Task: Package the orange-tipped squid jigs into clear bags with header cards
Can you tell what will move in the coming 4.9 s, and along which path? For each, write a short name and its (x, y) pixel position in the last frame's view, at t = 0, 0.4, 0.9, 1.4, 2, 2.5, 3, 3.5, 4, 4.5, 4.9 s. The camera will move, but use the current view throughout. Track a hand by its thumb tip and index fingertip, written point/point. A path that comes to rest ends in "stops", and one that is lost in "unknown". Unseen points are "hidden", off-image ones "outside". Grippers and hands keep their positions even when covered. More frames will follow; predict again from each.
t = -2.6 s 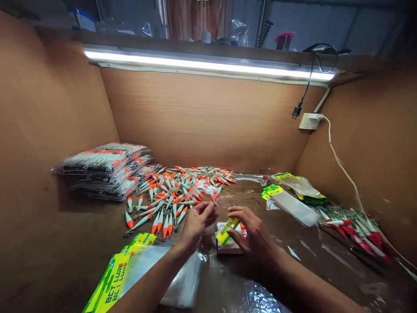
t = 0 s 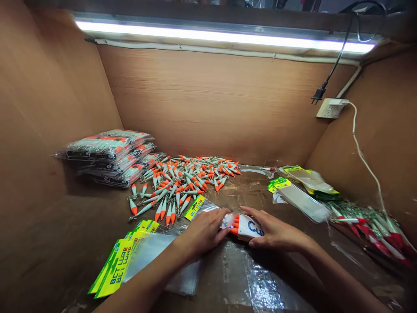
white card sleeve with blue lettering: (244, 225) (243, 227) (240, 227) (236, 217) (240, 219) (250, 214) (223, 179) (221, 198) (210, 192) (215, 189) (222, 183)
clear bag with yellow header: (207, 213) (206, 213) (207, 212) (211, 210) (209, 212) (219, 208) (221, 200) (229, 231) (216, 222) (220, 219) (233, 218)
bunch of orange-tipped squid jigs: (237, 224) (236, 225) (233, 224) (234, 217) (232, 218) (227, 217) (221, 215) (214, 213) (221, 215) (230, 216) (239, 218)
left hand: (230, 230)/(232, 216) (230, 224)/(227, 222) (236, 241)/(238, 224) (225, 235)/(222, 207) (242, 246)/(236, 201) (249, 233)/(247, 208) (229, 181)/(230, 174) (215, 188)/(230, 182) (211, 198)/(222, 181) (221, 192)/(226, 180) (219, 179)/(231, 169)
right hand: (254, 246)/(243, 208) (251, 245)/(242, 208) (247, 246)/(237, 216) (248, 237)/(240, 206) (245, 233)/(240, 211) (246, 220)/(253, 187) (260, 200)/(268, 177) (237, 188)/(228, 174) (232, 179)/(227, 163) (243, 169)/(241, 151) (251, 166)/(248, 148)

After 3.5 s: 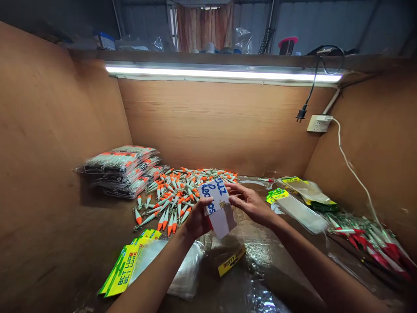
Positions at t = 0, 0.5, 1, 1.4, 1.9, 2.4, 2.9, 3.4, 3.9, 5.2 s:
white card sleeve with blue lettering: (218, 207) (207, 201) (211, 198) (215, 192) (214, 179) (216, 190) (224, 194) (222, 193) (229, 188) (261, 194)
clear bag with yellow header: (225, 238) (212, 228) (216, 226) (226, 223) (222, 201) (218, 222) (223, 221) (225, 226) (225, 236) (229, 227)
bunch of orange-tipped squid jigs: (212, 222) (217, 222) (224, 223) (230, 223) (221, 207) (217, 223) (224, 221) (227, 228) (225, 232) (230, 221)
left hand: (212, 198)/(227, 193) (208, 206)/(219, 192) (217, 201)/(222, 191) (214, 189)/(225, 181) (226, 189)/(226, 177) (221, 182)/(228, 188) (227, 192)/(228, 178) (220, 192)/(231, 181) (210, 194)/(230, 192) (232, 218)/(231, 223)
right hand: (231, 198)/(224, 186) (227, 190)/(223, 175) (237, 181)/(235, 165) (243, 178)/(240, 162) (249, 176)/(246, 159) (251, 175)/(249, 158) (251, 176)/(248, 159) (246, 176)/(244, 161) (243, 173)/(242, 162) (233, 226)/(233, 227)

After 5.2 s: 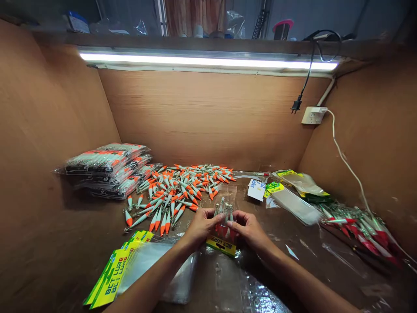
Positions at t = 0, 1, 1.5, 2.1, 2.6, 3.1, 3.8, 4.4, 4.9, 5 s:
clear bag with yellow header: (223, 224) (225, 232) (228, 231) (225, 230) (228, 238) (227, 241) (226, 245) (226, 247) (228, 244) (227, 244)
bunch of orange-tipped squid jigs: (224, 218) (225, 223) (227, 223) (225, 221) (229, 229) (229, 232) (228, 236) stops
left hand: (226, 215)/(226, 220) (233, 226)/(231, 221) (235, 227)/(232, 224) (232, 224)/(230, 221) (236, 231)/(233, 232) (237, 234)/(234, 234) (238, 236)/(235, 234) (232, 231)/(232, 230) stops
right hand: (227, 223)/(228, 224) (228, 226)/(227, 222) (233, 221)/(234, 220) (235, 210)/(231, 212) (241, 212)/(239, 209) (243, 216)/(243, 222) (242, 219)/(242, 224) (244, 218)/(244, 222) (242, 217)/(237, 212) (241, 218)/(236, 213)

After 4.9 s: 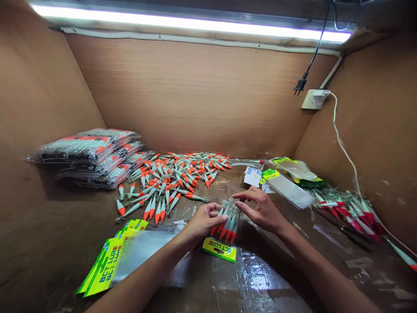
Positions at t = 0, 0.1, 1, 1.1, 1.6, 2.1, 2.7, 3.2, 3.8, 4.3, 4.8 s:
clear bag with yellow header: (224, 230) (223, 230) (225, 233) (225, 231) (227, 237) (229, 231) (227, 235) (222, 244) (223, 232) (225, 234) (225, 240)
bunch of orange-tipped squid jigs: (226, 222) (226, 223) (227, 225) (228, 223) (228, 230) (228, 226) (225, 228) (221, 238) (221, 226) (225, 229) (224, 234)
left hand: (229, 218)/(227, 213) (230, 218)/(228, 214) (230, 218)/(223, 218) (229, 218)/(223, 218) (231, 221)/(226, 216) (231, 224)/(228, 208) (221, 202)/(225, 203) (216, 209)/(219, 219) (211, 197)/(217, 195) (220, 203)/(223, 200) (222, 209)/(221, 211)
right hand: (238, 204)/(234, 199) (237, 205)/(233, 200) (236, 204)/(231, 204) (237, 203)/(232, 202) (235, 208)/(230, 206) (236, 202)/(231, 200) (237, 199)/(235, 196) (220, 202)/(218, 206) (274, 172)/(272, 171) (227, 205)/(228, 209) (232, 208)/(230, 211)

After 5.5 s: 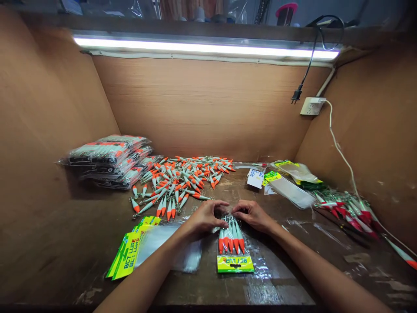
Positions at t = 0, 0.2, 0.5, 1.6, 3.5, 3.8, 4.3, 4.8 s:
white card sleeve with blue lettering: (255, 178) (255, 178) (255, 178) (255, 178) (255, 178) (253, 176) (206, 204) (181, 188)
clear bag with yellow header: (233, 242) (232, 241) (231, 246) (227, 237) (102, 146) hidden hidden hidden
bunch of orange-tipped squid jigs: (231, 236) (231, 236) (230, 239) (227, 232) (102, 146) hidden hidden hidden
stack of empty BCT Lure bags: (155, 248) (155, 248) (155, 248) (155, 248) (155, 248) (154, 239) (148, 237) (148, 237)
left hand: (229, 228)/(231, 206) (229, 227)/(231, 210) (227, 229)/(233, 223) (218, 207)/(215, 213) unknown
right hand: (234, 214)/(232, 215) (234, 213)/(230, 214) (243, 223)/(230, 221) (235, 210)/(236, 211) (240, 205)/(237, 200) (256, 182)/(253, 179) (213, 197)/(210, 204) (204, 192)/(200, 187)

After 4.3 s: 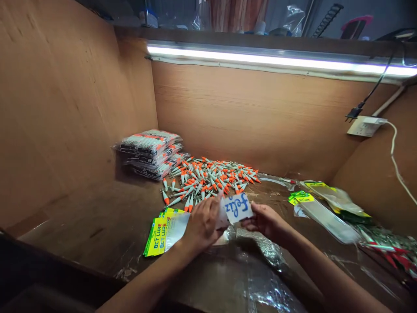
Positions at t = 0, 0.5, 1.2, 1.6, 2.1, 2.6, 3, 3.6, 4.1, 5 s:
white card sleeve with blue lettering: (233, 210) (210, 188) (230, 193) (230, 194) (226, 198) (207, 172) (203, 170) (217, 182) (214, 188) (198, 169)
orange-tipped squid jig: hidden hidden (241, 187) (237, 188) (229, 201) (207, 179) (203, 178) (215, 191) (209, 185) (199, 175)
orange-tipped squid jig: hidden hidden hidden hidden hidden hidden (217, 193) (228, 177) (218, 188) (198, 172)
left hand: (225, 223)/(222, 190) (209, 203)/(199, 178) (223, 208)/(223, 181) (225, 208)/(224, 180) (225, 211)/(228, 182) (203, 185)/(198, 162) (199, 183)/(191, 160) (209, 194)/(211, 170) (211, 195)/(215, 172) (196, 180)/(186, 159)
right hand: (247, 204)/(241, 211) (233, 196)/(228, 191) (254, 183)/(251, 183) (250, 184)/(248, 187) (232, 200)/(232, 201) (232, 190)/(230, 188) (219, 196)/(221, 199) (236, 177)/(235, 178) (224, 185)/(219, 184) (214, 179)/(215, 181)

